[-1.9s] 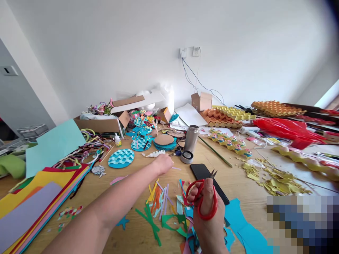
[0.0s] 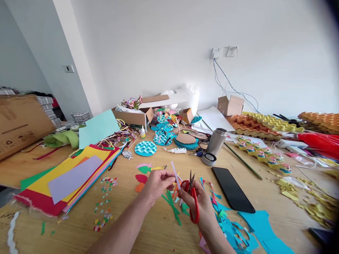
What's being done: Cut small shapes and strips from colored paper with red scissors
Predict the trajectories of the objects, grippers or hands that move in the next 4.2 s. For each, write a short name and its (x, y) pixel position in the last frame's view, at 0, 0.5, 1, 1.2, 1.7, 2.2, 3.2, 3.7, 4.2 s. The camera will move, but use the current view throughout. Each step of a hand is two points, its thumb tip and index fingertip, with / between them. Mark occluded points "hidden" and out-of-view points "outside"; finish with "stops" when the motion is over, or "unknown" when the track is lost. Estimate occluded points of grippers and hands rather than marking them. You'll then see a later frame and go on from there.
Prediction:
red scissors: (191, 196) (187, 200) (181, 208) (179, 210) stops
thin purple paper strip: (176, 176) (171, 178) (160, 171) stops
left hand: (178, 179)/(179, 178) (176, 184)/(175, 187) (164, 174)/(164, 176) stops
right hand: (177, 189)/(184, 190) (172, 194)/(179, 192) (170, 194)/(173, 210) (167, 197)/(172, 214) (164, 200)/(172, 214) (164, 200)/(172, 212) (165, 199)/(172, 212) (165, 199)/(173, 212) (163, 203)/(173, 211)

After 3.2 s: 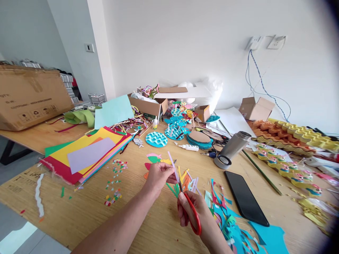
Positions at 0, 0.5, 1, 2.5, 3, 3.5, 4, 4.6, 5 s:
left hand: (178, 168)/(177, 171) (177, 168)/(177, 171) (176, 169)/(176, 171) (178, 168)/(177, 171) (181, 175)/(181, 171) stops

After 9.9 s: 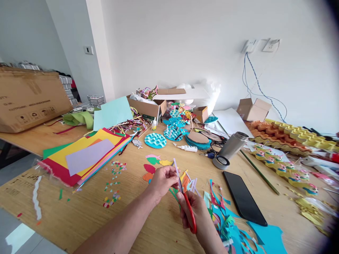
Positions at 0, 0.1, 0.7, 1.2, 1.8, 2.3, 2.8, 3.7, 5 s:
red scissors: (188, 205) (187, 205) (188, 204) (188, 205) (188, 205) (188, 204) (187, 204) (187, 204) (262, 228)
right hand: (173, 193)/(182, 204) (173, 193)/(182, 205) (173, 193)/(183, 204) (174, 192)/(182, 203) (174, 192)/(183, 203) (173, 193)/(183, 203) (173, 193)/(183, 203) (173, 193)/(183, 203) (275, 209)/(253, 215)

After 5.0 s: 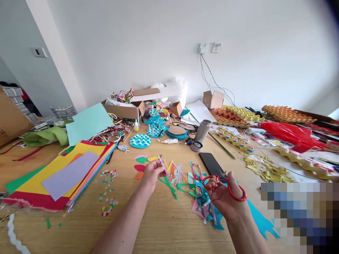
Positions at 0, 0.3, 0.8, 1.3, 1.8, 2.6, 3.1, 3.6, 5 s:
red scissors: (225, 183) (217, 205) (168, 230) (164, 221) (165, 214) stops
pile of mostly blue paper scraps: (207, 203) (207, 203) (207, 203) (207, 203) (216, 193) (215, 199) stops
left hand: (166, 167)/(165, 162) (166, 168)/(164, 164) (163, 165)/(160, 163) (165, 168)/(163, 166) (166, 168)/(163, 166) (169, 170)/(166, 168) (168, 169)/(165, 168) (169, 169)/(166, 169) (149, 156)/(146, 156)
right hand: (229, 169)/(218, 177) (200, 195)/(208, 203) (170, 230)/(170, 220) (170, 216)/(169, 215) (187, 195)/(183, 188) (187, 176)/(178, 172) (188, 175)/(187, 178) (188, 176)/(187, 179) (170, 179)/(170, 177)

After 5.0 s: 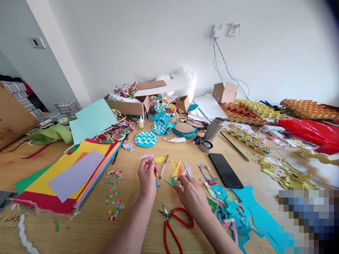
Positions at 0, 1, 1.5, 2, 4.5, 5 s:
slim metal craft tool: (164, 167) (162, 166) (168, 154) (165, 149) stops
left hand: (156, 160)/(152, 158) (116, 202)/(116, 194) (102, 231)/(107, 221) (94, 241)/(101, 226) (117, 228)/(123, 205) (120, 224)/(129, 203)
right hand: (178, 184)/(178, 181) (163, 169)/(164, 172) (173, 160)/(176, 167) (174, 153)/(177, 155) unknown

